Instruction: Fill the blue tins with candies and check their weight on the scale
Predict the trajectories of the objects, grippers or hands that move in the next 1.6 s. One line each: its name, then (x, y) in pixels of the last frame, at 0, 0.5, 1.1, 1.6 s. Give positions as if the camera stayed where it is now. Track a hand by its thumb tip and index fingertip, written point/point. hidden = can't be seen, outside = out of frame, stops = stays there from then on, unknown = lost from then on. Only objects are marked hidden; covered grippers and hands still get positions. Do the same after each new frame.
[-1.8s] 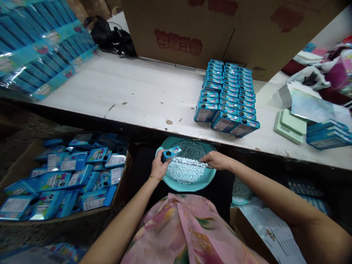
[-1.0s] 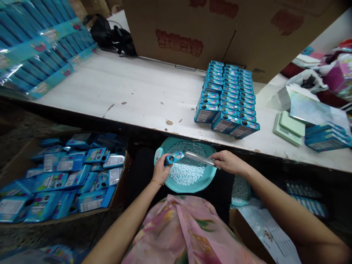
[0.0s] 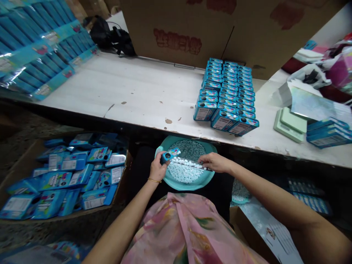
blue candy tin: (171, 155) (175, 159) (176, 158) (202, 117)
left hand: (169, 161)/(166, 153) (170, 165)/(171, 156) (171, 163)/(171, 153) (160, 156)/(155, 145)
right hand: (203, 167)/(198, 167) (202, 162)/(199, 168) (186, 166)/(181, 150) (207, 121)/(200, 112)

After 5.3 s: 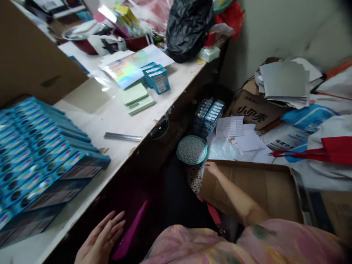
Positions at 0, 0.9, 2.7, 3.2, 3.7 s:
teal basin full of candy: (192, 150) (192, 150) (178, 146) (174, 179) (123, 231)
left hand: (108, 223)/(111, 214) (163, 163)/(163, 164) unknown
right hand: (206, 167)/(203, 166) (203, 170)/(201, 171) (197, 148)/(196, 145) (193, 155)/(194, 151) (149, 183)/(146, 180)

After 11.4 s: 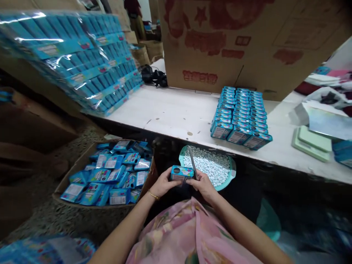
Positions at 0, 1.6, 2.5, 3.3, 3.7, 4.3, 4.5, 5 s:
metal scoop: (193, 163) (212, 158) (225, 169) (217, 157) (210, 154) (228, 169) (215, 168) (213, 159)
blue candy tin: (182, 174) (198, 157) (194, 159) (196, 154) (197, 156) (192, 157) (199, 159) (191, 155)
left hand: (180, 182)/(180, 172) (199, 161)/(198, 154) (195, 158)/(193, 154) (195, 158)/(194, 152) (198, 160)/(198, 153) (193, 157)/(191, 152) (199, 157)/(197, 154) (192, 157)/(190, 152)
right hand: (188, 180)/(187, 175) (222, 162)/(218, 161) (232, 172)/(229, 171) (224, 162)/(219, 159) (220, 157)/(219, 158) (233, 171)/(230, 169) (218, 170)/(215, 166) (222, 166)/(218, 161)

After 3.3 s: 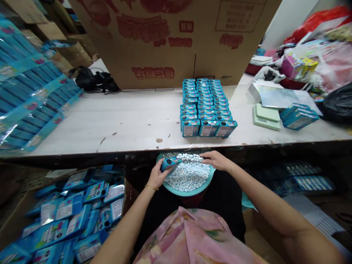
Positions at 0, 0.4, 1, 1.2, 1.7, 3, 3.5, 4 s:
metal scoop: (193, 158) (184, 160) (207, 166) (196, 167) (191, 161) (196, 167) (193, 161) (188, 160)
left hand: (171, 168)/(168, 161) (175, 168)/(173, 160) (168, 167)/(166, 161) (175, 165)/(173, 161) (167, 169)/(164, 162) (173, 166)/(171, 162) (168, 170)/(165, 162) (177, 168)/(176, 160)
right hand: (201, 162)/(196, 159) (195, 160)/(194, 160) (212, 166)/(210, 165) (199, 169)/(195, 166) (200, 165)/(196, 161) (197, 169)/(195, 166) (202, 165)/(198, 160) (198, 161)/(195, 159)

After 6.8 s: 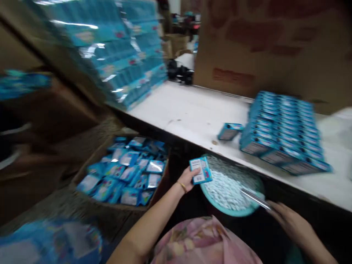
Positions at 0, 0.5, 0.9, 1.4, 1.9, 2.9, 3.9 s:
metal scoop: (256, 199) (243, 187) (242, 183) (252, 180) (256, 180) (260, 195) (253, 178)
blue candy tin: (200, 170) (230, 179) (220, 170) (233, 174) (232, 175) (222, 173) (226, 168)
left hand: (202, 169)/(201, 166) (233, 174)/(228, 171) (222, 173)/(218, 165) (235, 182)/(236, 171) (235, 182)/(236, 172) (224, 170)/(220, 166) (227, 171)/(224, 164)
right hand: (269, 208)/(263, 202) (242, 189)/(239, 184) (251, 191)/(247, 184) (265, 188)/(260, 183) (267, 186)/(268, 187) (270, 203)/(265, 198) (267, 187)/(261, 179)

